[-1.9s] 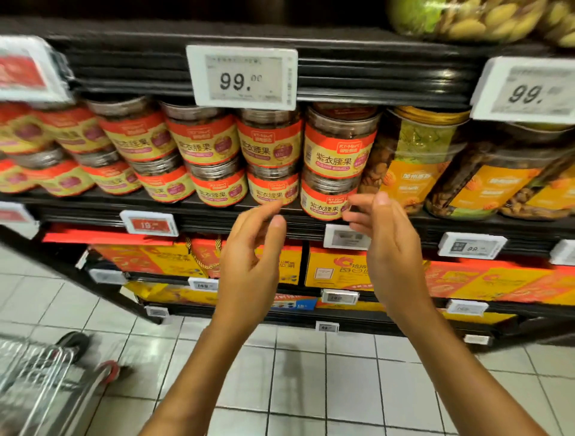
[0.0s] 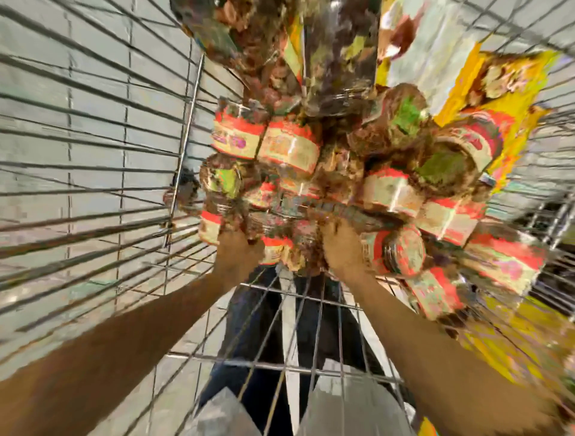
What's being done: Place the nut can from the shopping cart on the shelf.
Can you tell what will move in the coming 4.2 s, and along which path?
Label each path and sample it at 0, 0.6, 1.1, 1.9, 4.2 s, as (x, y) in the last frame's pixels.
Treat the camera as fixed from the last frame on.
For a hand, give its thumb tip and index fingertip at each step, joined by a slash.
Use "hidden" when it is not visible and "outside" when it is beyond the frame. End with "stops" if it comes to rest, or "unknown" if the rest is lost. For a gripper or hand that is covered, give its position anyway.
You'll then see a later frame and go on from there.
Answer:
clear cashew can with red and yellow label: (304, 247) (304, 244) (338, 206) (430, 205) outside
clear cashew can with red and yellow label: (268, 237) (268, 237) (267, 243) (281, 219) outside
left hand: (254, 230)/(248, 230) (325, 256)/(279, 232) (266, 202)/(265, 208) (316, 218)/(312, 202) outside
right hand: (332, 219)/(327, 225) (295, 202)/(304, 225) (372, 166)/(322, 183) (523, 151)/(419, 150) outside

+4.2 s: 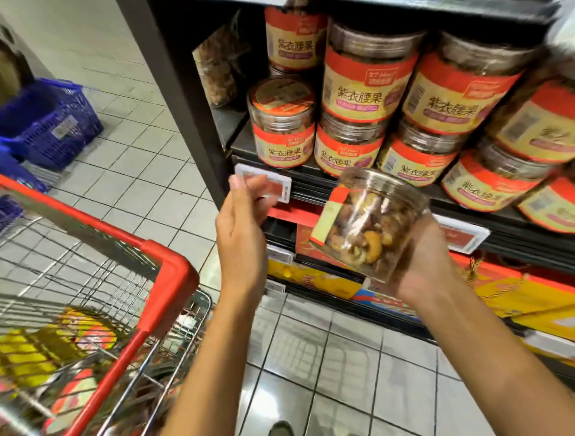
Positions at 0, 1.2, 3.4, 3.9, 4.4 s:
clear cashew can with red and yellow label: (368, 225) (246, 86) hidden hidden hidden
left hand: (234, 177)/(270, 179) (178, 101)/(210, 68) outside outside outside
right hand: (400, 192)/(350, 196) (319, 76)/(280, 71) outside unknown

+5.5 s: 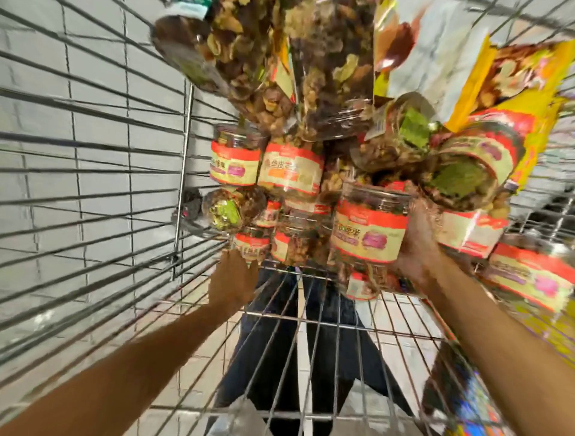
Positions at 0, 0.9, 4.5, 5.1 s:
clear cashew can with red and yellow label: (370, 225) (360, 221) outside hidden
clear cashew can with red and yellow label: (232, 209) (227, 207) outside outside
left hand: (251, 258)/(234, 255) (253, 219)/(262, 187) outside unknown
right hand: (405, 182)/(351, 195) (394, 187)/(347, 198) outside unknown

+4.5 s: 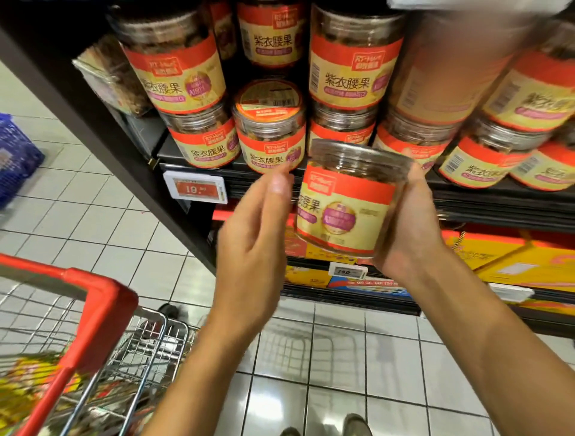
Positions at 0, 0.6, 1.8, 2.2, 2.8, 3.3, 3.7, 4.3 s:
clear cashew can with red and yellow label: (349, 200) (252, 78) (262, 74) stops
left hand: (278, 173)/(302, 156) (293, 57)/(186, 36) outside unknown
right hand: (392, 151)/(335, 160) (355, 124)/(301, 110) outside unknown

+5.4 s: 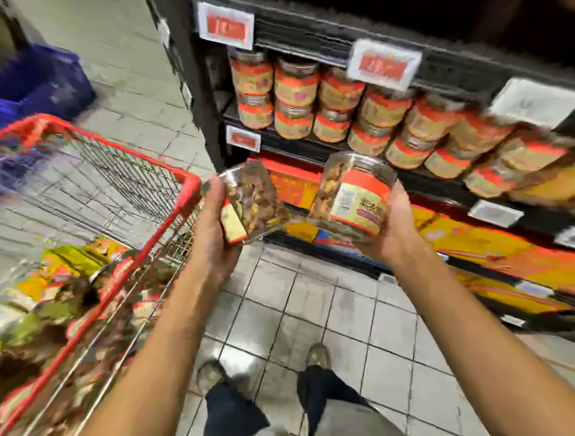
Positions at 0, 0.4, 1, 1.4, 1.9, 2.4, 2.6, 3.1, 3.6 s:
clear cashew can with red and yellow label: (353, 196) (395, 209) (389, 204) (384, 198) (363, 174) (345, 126) (342, 100) (342, 92) (342, 92)
clear cashew can with red and yellow label: (249, 203) (327, 153) (335, 124) (334, 125) (336, 129) stops
left hand: (221, 180)/(261, 180) (350, 149)/(307, 140) (356, 134)/(310, 118) (341, 174)/(334, 150) (357, 162)/(359, 152) (370, 130)/(326, 101) (371, 105)/(317, 77) unknown
right hand: (380, 173)/(342, 181) (417, 189)/(389, 192) (403, 189)/(388, 193) (397, 183)/(384, 183) (407, 157)/(362, 157) (415, 134)/(372, 127) (395, 132)/(359, 125) (373, 126)/(360, 115) (383, 118)/(360, 115)

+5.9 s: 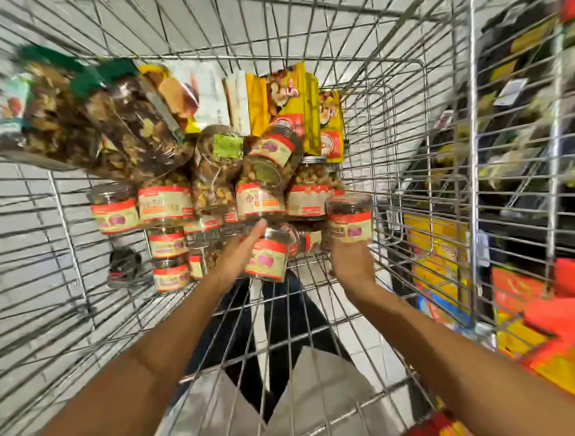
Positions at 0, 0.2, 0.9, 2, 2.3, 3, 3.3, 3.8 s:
clear cashew can with red and yellow label: (268, 253) (238, 255) (229, 236) outside outside outside outside outside
clear nut can with red and yellow label: (350, 218) (349, 217) (348, 207) outside outside outside outside outside
left hand: (268, 223)/(271, 233) (236, 220)/(246, 233) (219, 193)/(253, 218) outside outside outside outside outside
right hand: (338, 239)/(347, 242) (325, 225)/(379, 210) (326, 190)/(370, 189) outside outside outside outside outside

